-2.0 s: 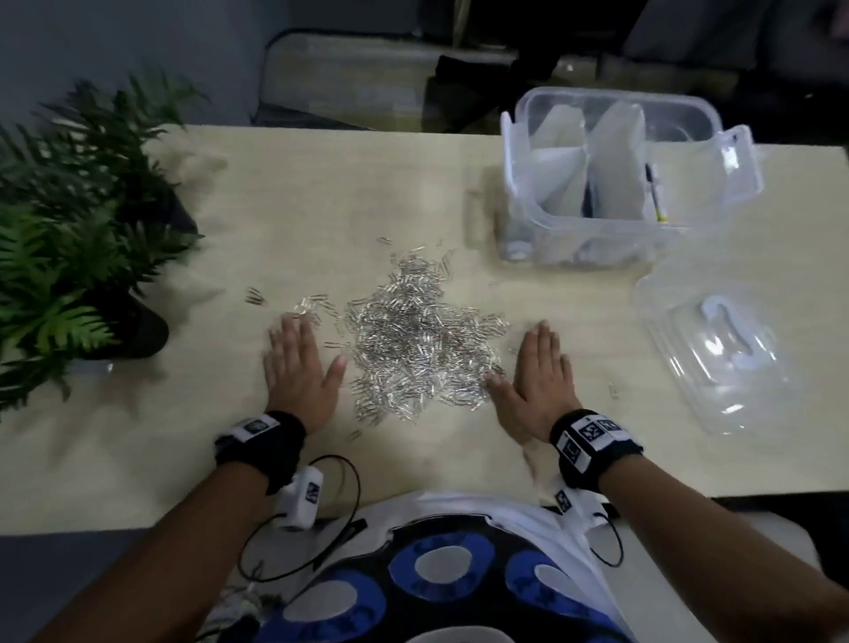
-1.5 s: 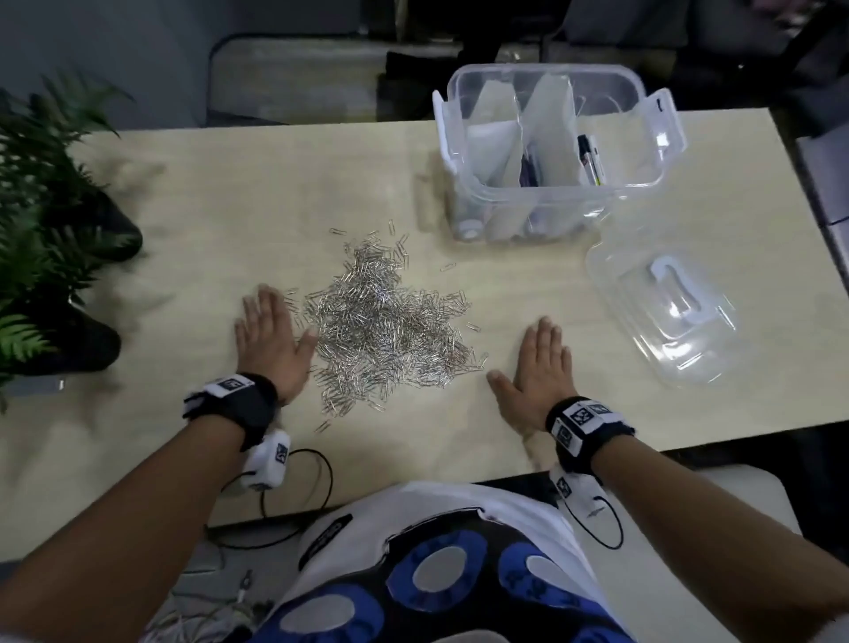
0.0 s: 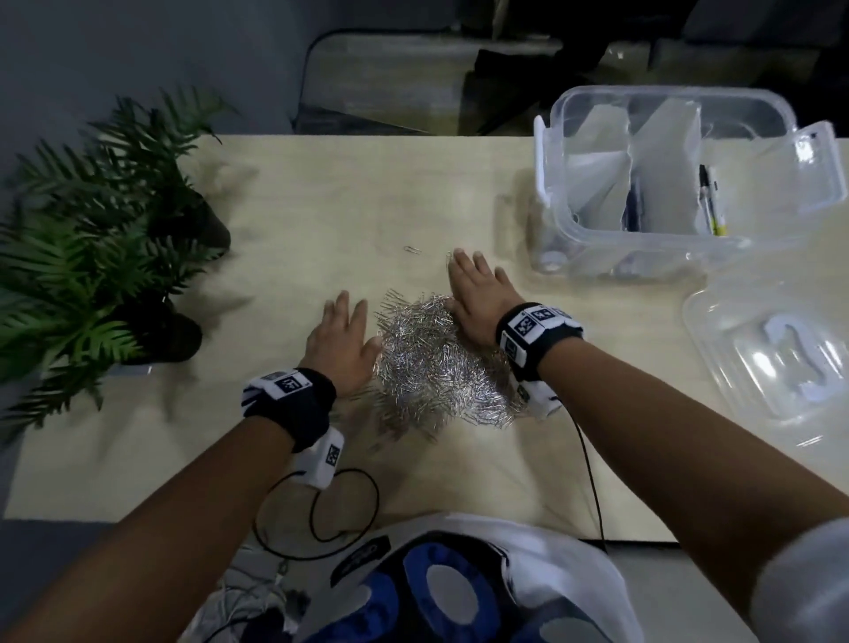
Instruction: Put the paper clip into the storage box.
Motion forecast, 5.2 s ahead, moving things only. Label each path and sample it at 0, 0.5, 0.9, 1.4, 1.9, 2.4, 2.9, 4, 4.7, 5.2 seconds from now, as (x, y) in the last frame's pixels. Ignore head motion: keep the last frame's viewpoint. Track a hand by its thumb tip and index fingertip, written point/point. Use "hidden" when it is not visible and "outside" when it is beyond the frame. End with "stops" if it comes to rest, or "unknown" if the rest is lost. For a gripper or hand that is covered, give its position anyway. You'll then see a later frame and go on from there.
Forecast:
pile of silver paper clips: (435, 363) (440, 361) (443, 362) (438, 361) (444, 359) (473, 363) (473, 363) (473, 363) (466, 363) (443, 354)
left hand: (377, 336)/(360, 299) (432, 349)/(422, 307) (411, 329)/(411, 316) (413, 339)/(415, 322) (413, 349)/(424, 337) (456, 295)/(465, 280) (588, 113)/(598, 99) (597, 115)/(613, 102) (417, 323)/(422, 313) (432, 358)/(430, 321)
right hand: (450, 302)/(452, 260) (450, 364)/(450, 315) (476, 335)/(472, 331) (481, 336)/(459, 336) (477, 346)/(460, 333) (541, 278)/(528, 263) (658, 104)/(647, 102) (640, 104)/(635, 88) (500, 331)/(491, 330) (455, 370)/(465, 330)

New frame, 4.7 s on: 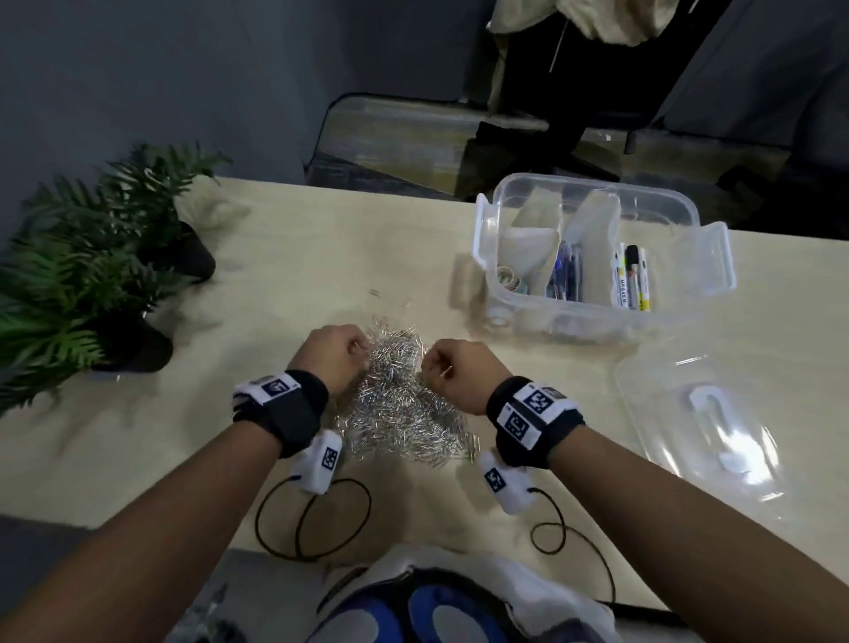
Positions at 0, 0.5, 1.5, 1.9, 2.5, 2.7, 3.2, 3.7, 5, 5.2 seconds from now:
pile of silver paper clips: (401, 400) (388, 391) (385, 399) (385, 398) (385, 393) (384, 392) (384, 396) (394, 399) (407, 394) (407, 394)
left hand: (363, 360)/(369, 350) (379, 393)/(381, 359) (358, 357)/(370, 352) (356, 378)/(367, 375) (379, 397)/(368, 377) (370, 388)/(367, 380) (364, 375)/(359, 365) (370, 368)/(386, 360) (520, 187)/(531, 191) (523, 186)/(528, 188)
right hand: (433, 374)/(425, 372) (397, 407)/(411, 371) (413, 376)/(409, 367) (409, 383)/(408, 384) (396, 393)/(409, 378) (406, 382)/(406, 380) (410, 383)/(417, 383) (426, 378)/(414, 362) (574, 181)/(563, 187) (565, 171)/(555, 186)

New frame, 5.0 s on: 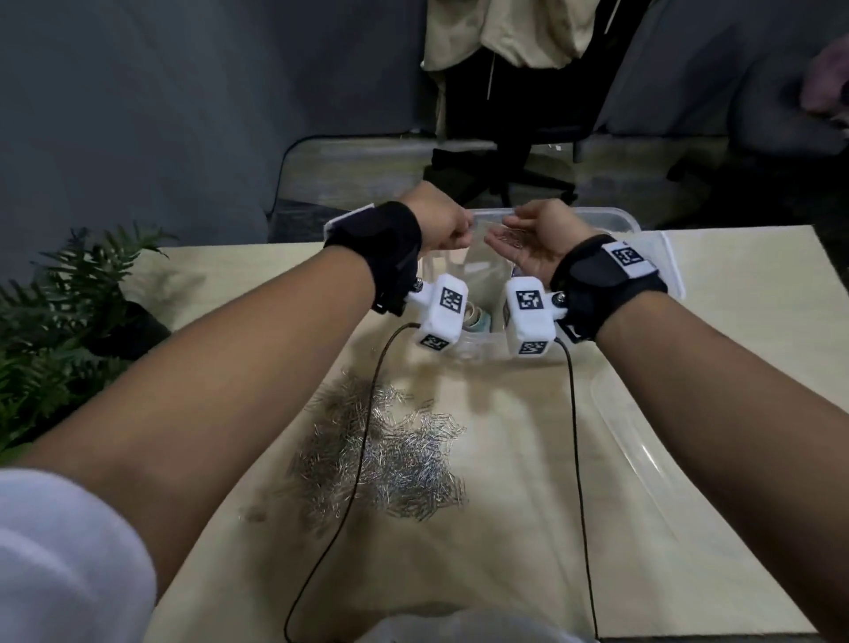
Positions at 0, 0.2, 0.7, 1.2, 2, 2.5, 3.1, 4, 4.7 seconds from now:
pile of silver paper clips: (379, 451) (379, 451) (379, 451) (376, 449) (358, 446) (349, 448) (354, 444) (374, 443) (375, 446)
left hand: (462, 227)/(473, 230) (465, 225)/(471, 225) (447, 224)/(455, 223) (347, 448)/(341, 409) (340, 431)/(337, 426) (325, 423)/(325, 424) (336, 412)/(326, 426) (364, 430)/(353, 418) (336, 425)/(343, 414)
right hand: (513, 213)/(503, 221) (503, 205)/(497, 219) (486, 212)/(472, 215) (431, 469)/(443, 442) (404, 447)/(395, 440) (365, 451)/(383, 411) (403, 422)/(388, 422) (401, 421)/(399, 422) (436, 411)/(428, 413)

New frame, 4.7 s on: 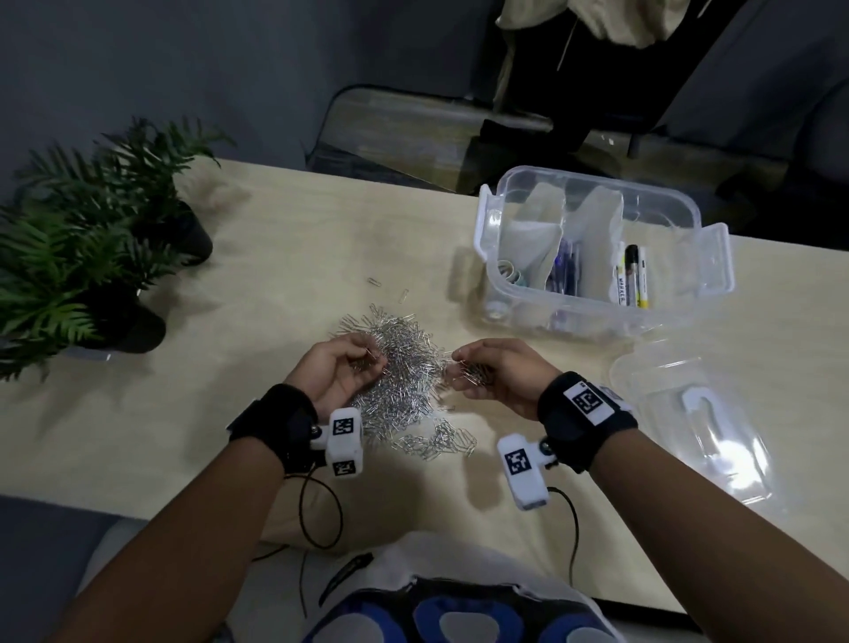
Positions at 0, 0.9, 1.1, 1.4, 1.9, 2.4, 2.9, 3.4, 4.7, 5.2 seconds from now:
pile of silver paper clips: (401, 379) (401, 379) (401, 379) (401, 379) (401, 379) (401, 379) (401, 379) (382, 384) (380, 386) (386, 381)
left hand: (363, 353)/(373, 343) (507, 180)/(512, 187) (529, 178)/(533, 176) (526, 182)/(528, 178) (523, 182)/(536, 181) (377, 287)/(381, 286) (254, 431)/(249, 387) (287, 402)/(306, 388) (299, 483)/(292, 459) (351, 399)/(333, 378)
right hand: (464, 356)/(456, 356) (565, 205)/(557, 197) (564, 181)/(560, 178) (567, 181)/(561, 182) (578, 197)/(564, 213) (441, 311)/(436, 308) (467, 455)/(486, 445) (435, 440)/(439, 447) (435, 443)/(447, 447) (420, 408)/(425, 403)

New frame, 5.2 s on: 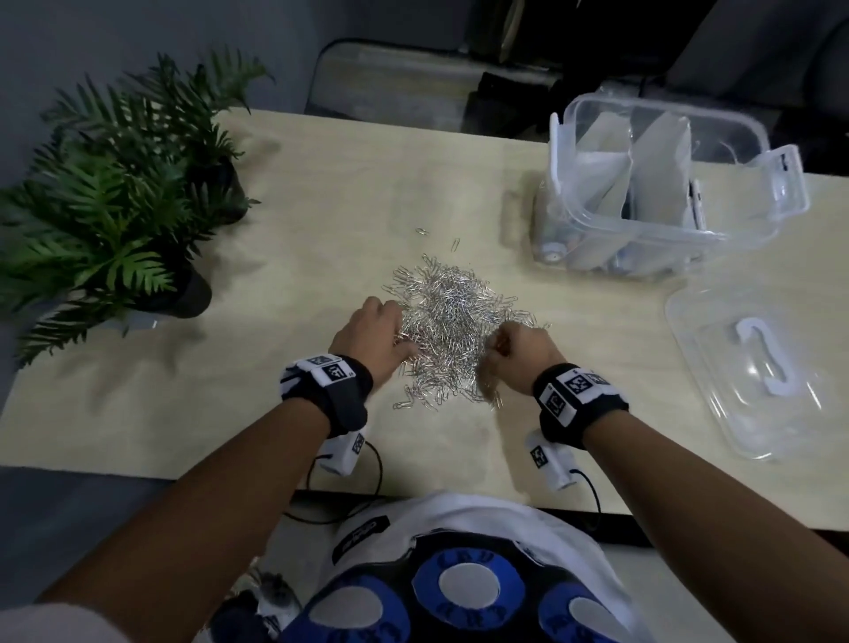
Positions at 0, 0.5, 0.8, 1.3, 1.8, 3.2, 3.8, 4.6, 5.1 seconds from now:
left hand: (420, 347)/(399, 327) (420, 329)/(419, 307) (408, 323)/(419, 312) (430, 300)/(437, 308) (480, 217)/(497, 224) (606, 85)/(613, 87) (429, 227)/(436, 227) (433, 330)/(433, 295) (398, 308)/(420, 295)
right hand: (489, 351)/(493, 346) (465, 324)/(460, 304) (475, 315)/(480, 312) (487, 303)/(482, 310) (547, 263)/(529, 254) (639, 121)/(628, 106) (500, 256)/(491, 251) (452, 333)/(459, 307) (476, 311)/(470, 301)

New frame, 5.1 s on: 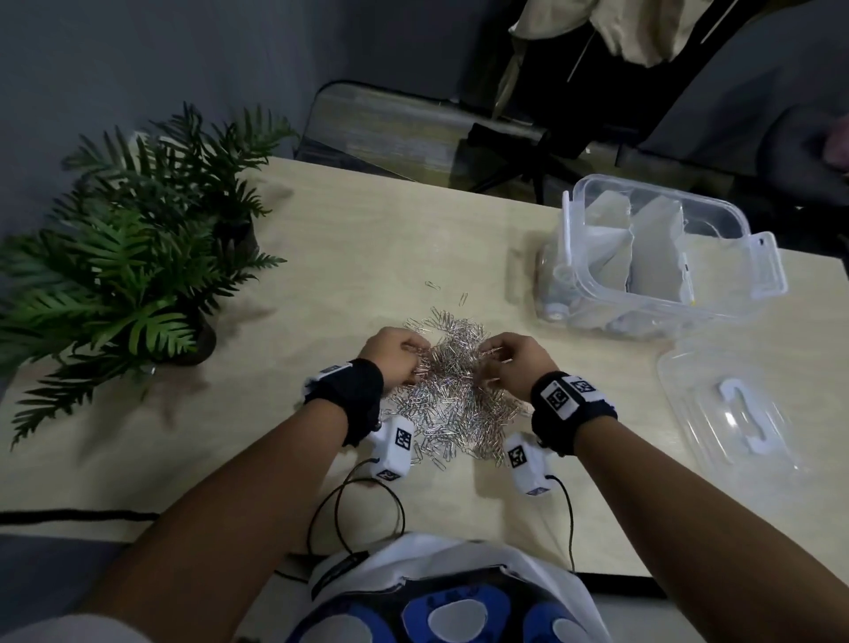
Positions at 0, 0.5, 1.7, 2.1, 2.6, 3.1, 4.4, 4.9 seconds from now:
left hand: (409, 363)/(432, 351) (427, 345)/(433, 346) (622, 184)/(622, 181) (618, 171)/(623, 174) (585, 180)/(594, 181) (404, 393)/(417, 319) (437, 364)/(438, 350) (427, 358)/(435, 358)
right hand: (486, 368)/(480, 358) (480, 358)/(474, 356) (666, 196)/(653, 192) (648, 200)/(633, 198) (649, 187)/(628, 180) (509, 428)/(525, 384) (476, 372)/(474, 367) (483, 374)/(482, 369)

